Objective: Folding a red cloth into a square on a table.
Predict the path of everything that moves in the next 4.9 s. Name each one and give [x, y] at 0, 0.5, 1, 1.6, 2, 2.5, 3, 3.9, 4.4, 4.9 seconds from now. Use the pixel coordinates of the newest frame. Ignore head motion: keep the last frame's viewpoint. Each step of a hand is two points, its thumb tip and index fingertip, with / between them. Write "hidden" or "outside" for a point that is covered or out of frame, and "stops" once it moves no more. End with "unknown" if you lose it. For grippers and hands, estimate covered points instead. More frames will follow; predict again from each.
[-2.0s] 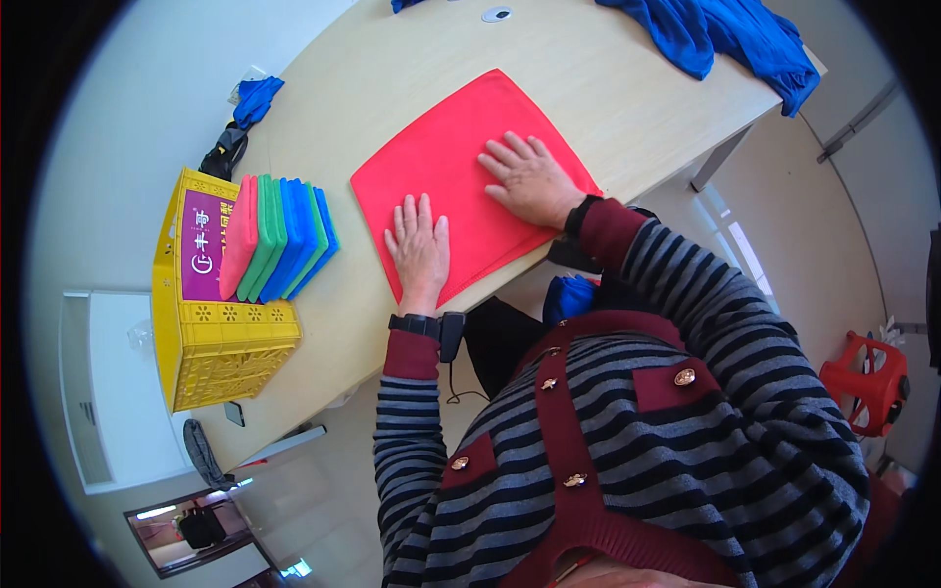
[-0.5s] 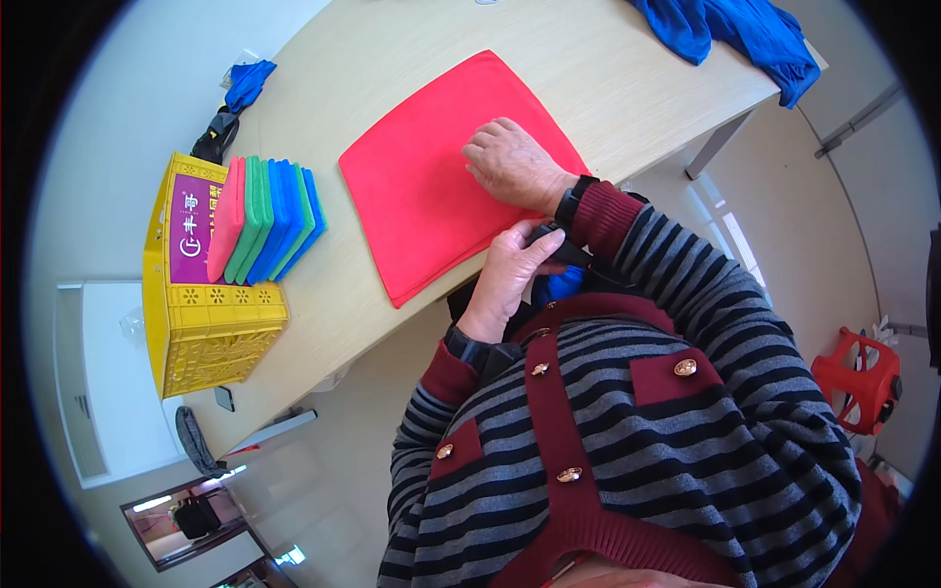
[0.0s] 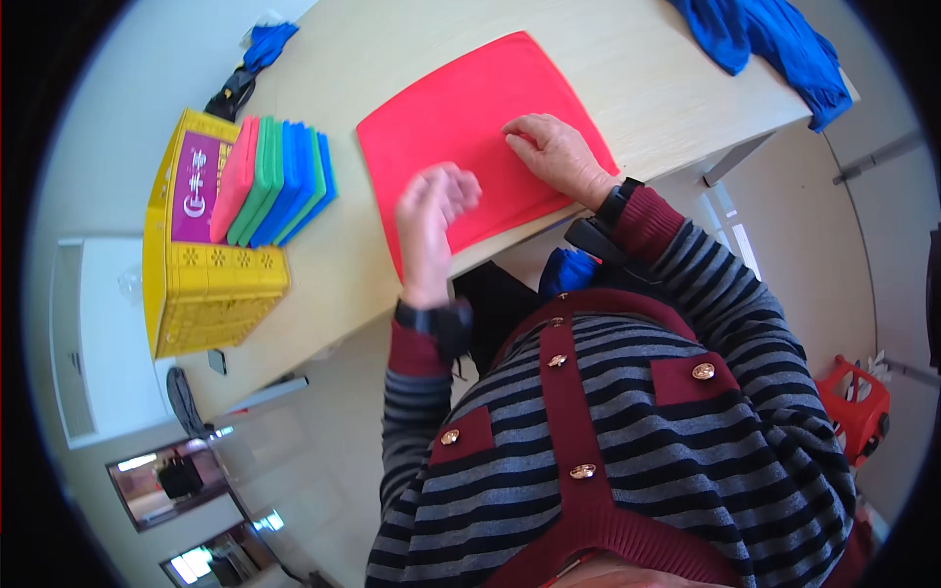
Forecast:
left hand: [441, 172]/[453, 168] [452, 104]/[449, 105] [476, 151]/[472, 145] [457, 207]/[428, 177] [425, 221]/[399, 195] [447, 150]/[427, 121] [396, 153]/[378, 136] [413, 118]/[390, 103] [399, 169]/[375, 147] [447, 279]/[428, 241]
right hand: [503, 143]/[506, 135] [440, 228]/[436, 245] [447, 261]/[447, 271] [501, 181]/[497, 140] [576, 143]/[574, 106] [464, 137]/[462, 98] [519, 87]/[520, 56] [478, 74]/[485, 46] [561, 76]/[565, 50] [587, 209]/[562, 154]

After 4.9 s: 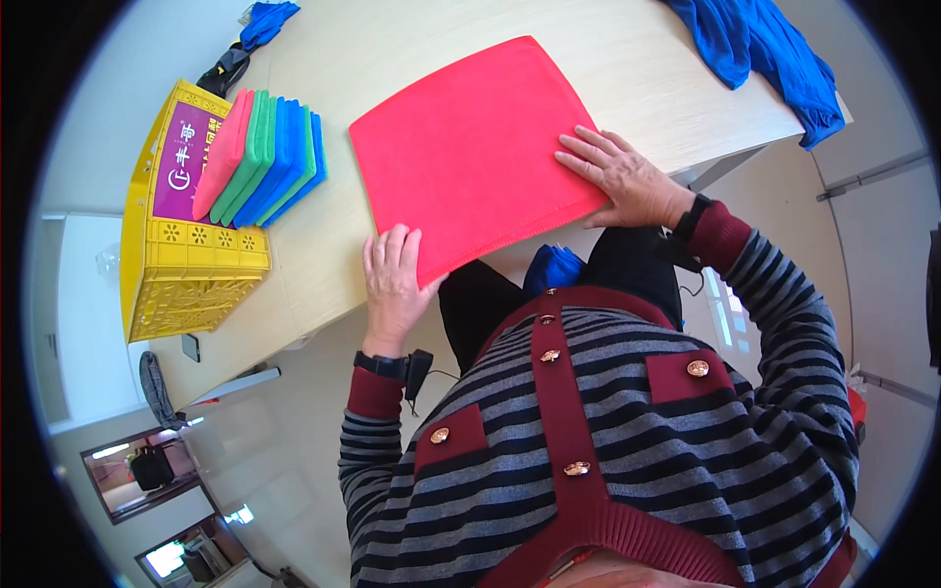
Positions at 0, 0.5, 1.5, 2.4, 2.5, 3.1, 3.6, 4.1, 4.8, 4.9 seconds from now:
red cloth: [473, 154] [467, 165] [455, 135] [466, 146] [469, 148] [476, 146] stops
left hand: [433, 271]/[416, 231] [390, 279]/[385, 263] [359, 154]/[355, 158] [378, 215]/[352, 196] [380, 218]/[355, 198] [406, 215]/[389, 191] [448, 221]/[422, 186] [436, 209]/[411, 177] [418, 171]/[393, 148] [414, 174]/[389, 151]
right hand: [578, 207]/[557, 151] [607, 172]/[583, 162] [543, 71]/[552, 73] [580, 121]/[582, 103] [586, 122]/[586, 104] [484, 185]/[474, 146] [477, 183]/[478, 135] [543, 116]/[552, 79] unknown

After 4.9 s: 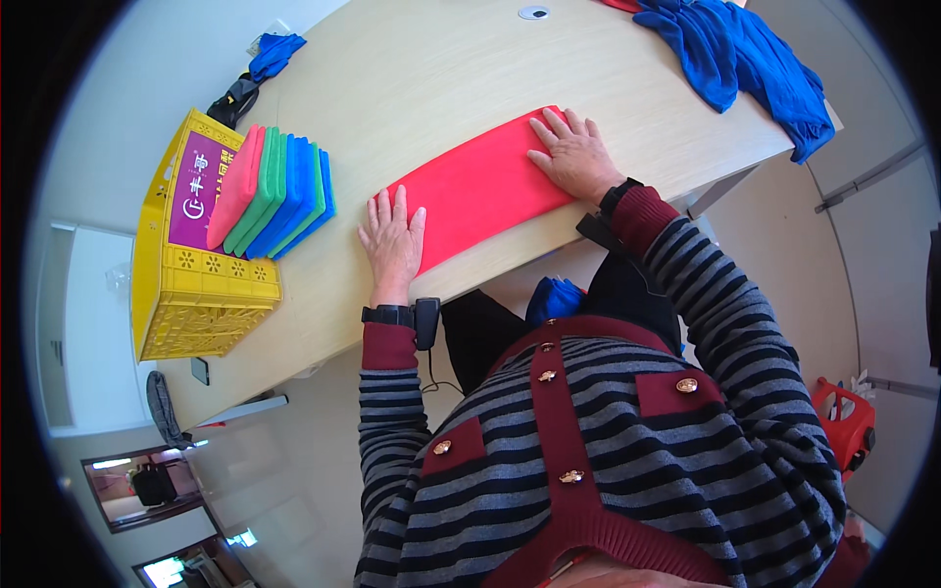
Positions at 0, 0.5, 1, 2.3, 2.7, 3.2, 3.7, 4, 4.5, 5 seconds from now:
red cloth: [481, 188] [483, 188] [478, 188] [451, 197] [491, 176] [499, 170] [496, 178] [495, 179] [488, 175] [489, 190]
left hand: [421, 211]/[396, 188] [466, 220]/[443, 190] [402, 234]/[376, 214] [368, 173]/[373, 163] [483, 138]/[480, 142] [514, 143]/[506, 153] [475, 198]/[460, 168] [487, 203]/[467, 167] unknown
right hand: [532, 153]/[537, 118] [487, 200]/[482, 165] [556, 147]/[557, 116] [443, 224]/[437, 190] [479, 268]/[468, 243] [482, 277]/[477, 249] [501, 270]/[489, 242] [544, 174]/[550, 154] [502, 136]/[512, 121] [491, 148]/[490, 118]

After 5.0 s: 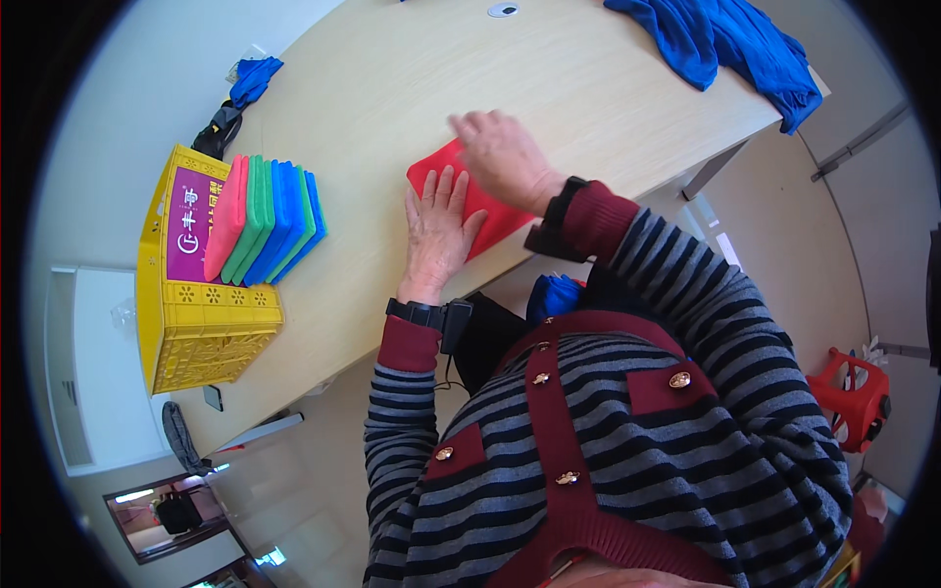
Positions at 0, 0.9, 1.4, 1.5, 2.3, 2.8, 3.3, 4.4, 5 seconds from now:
left hand: [480, 211]/[461, 173] [453, 170]/[429, 140] [478, 227]/[459, 190] [479, 236]/[466, 197] [464, 234]/[466, 198] [461, 246]/[466, 206] [459, 259]/[465, 222] [462, 216]/[446, 187] [475, 214]/[457, 183]
right hand: [472, 152]/[468, 121] [473, 169]/[478, 134] [474, 167]/[478, 132] [473, 168]/[478, 134] [476, 173]/[478, 138] [476, 173]/[478, 138] [475, 175]/[477, 139] [472, 176]/[475, 140] [451, 109]/[424, 75]

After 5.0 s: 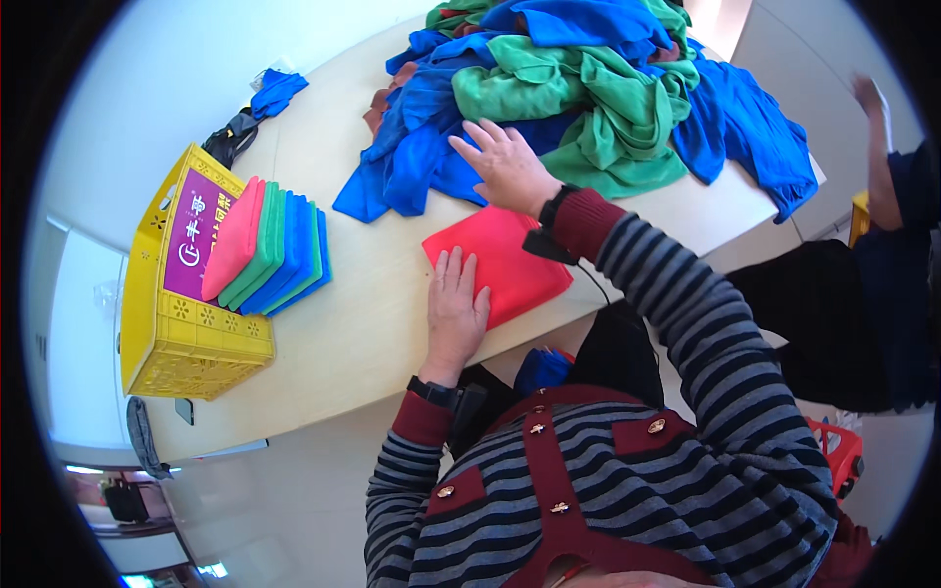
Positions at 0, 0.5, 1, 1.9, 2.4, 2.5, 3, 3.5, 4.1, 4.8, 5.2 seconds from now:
blue cloth: [412, 147] [398, 136] [421, 45] [671, 60] [671, 60] [671, 60] [671, 60] [671, 60] [671, 60] hidden hidden
green cloth: [603, 118] [603, 118] [603, 118] [603, 118] [638, 136] [642, 133] [636, 130] [645, 137] stops
brown cloth: [384, 103] [384, 103] [384, 103] [384, 103] [384, 103] [384, 103] [384, 103] [402, 111] [407, 109] [666, 47] [700, 68]
right hand: [474, 181]/[454, 142] [435, 150]/[411, 139] [462, 19]/[463, 3] [739, 114]/[744, 118] [621, 167]/[605, 128] [632, 159]/[614, 125] [630, 156]/[611, 125] [460, 131]/[439, 97] [445, 102]/[441, 97] [678, 16]/[670, 18] [458, 275]/[453, 240]

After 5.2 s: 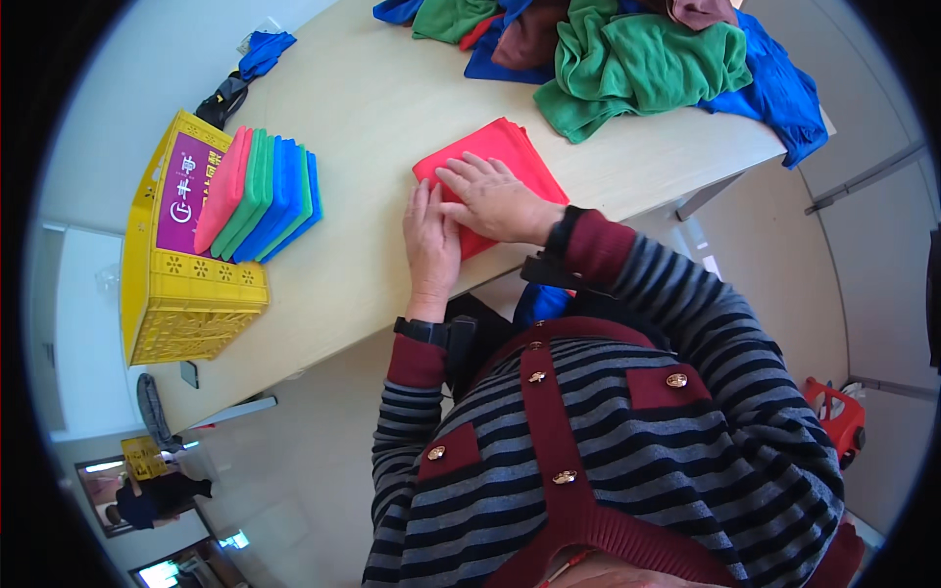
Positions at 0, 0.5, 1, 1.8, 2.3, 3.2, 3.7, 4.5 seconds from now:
red cloth: [488, 184] [480, 189] [478, 186] [491, 186] [487, 185] [476, 206] [470, 215] [471, 215]
left hand: [449, 209]/[436, 186] [464, 220]/[442, 189] [456, 203]/[436, 172] [483, 227]/[454, 182] [480, 233]/[451, 190] [468, 249]/[451, 210] [475, 225]/[454, 181] [478, 226]/[445, 190]
right hand: [446, 201]/[440, 166] [472, 188]/[469, 150] [499, 177]/[501, 140] [464, 195]/[465, 156] [486, 172]/[492, 138] [471, 190]/[466, 155] [460, 197]/[447, 166] [460, 211]/[456, 168]

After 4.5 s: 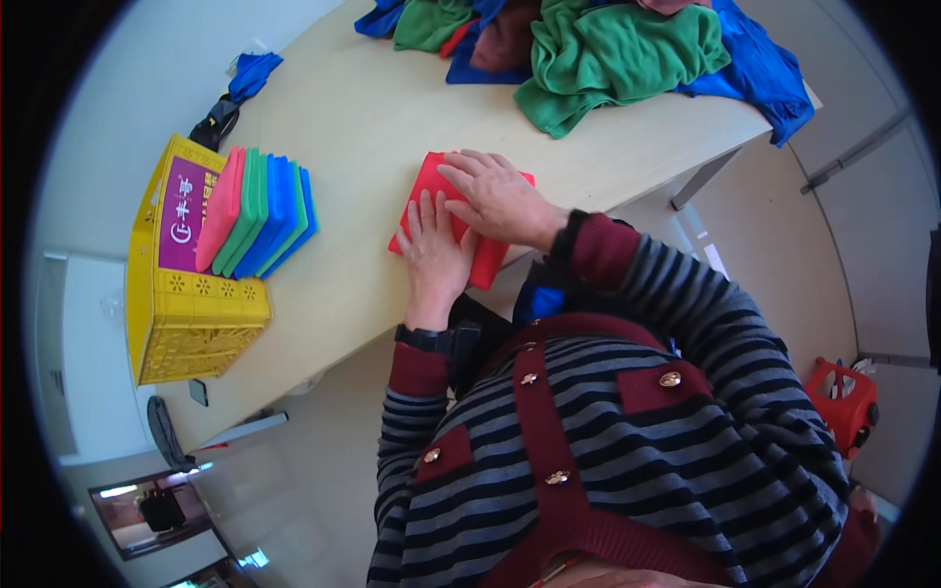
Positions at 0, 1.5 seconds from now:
left hand: [470, 227]/[435, 194] [463, 205]/[444, 172]
right hand: [449, 213]/[443, 171] [459, 231]/[479, 173]

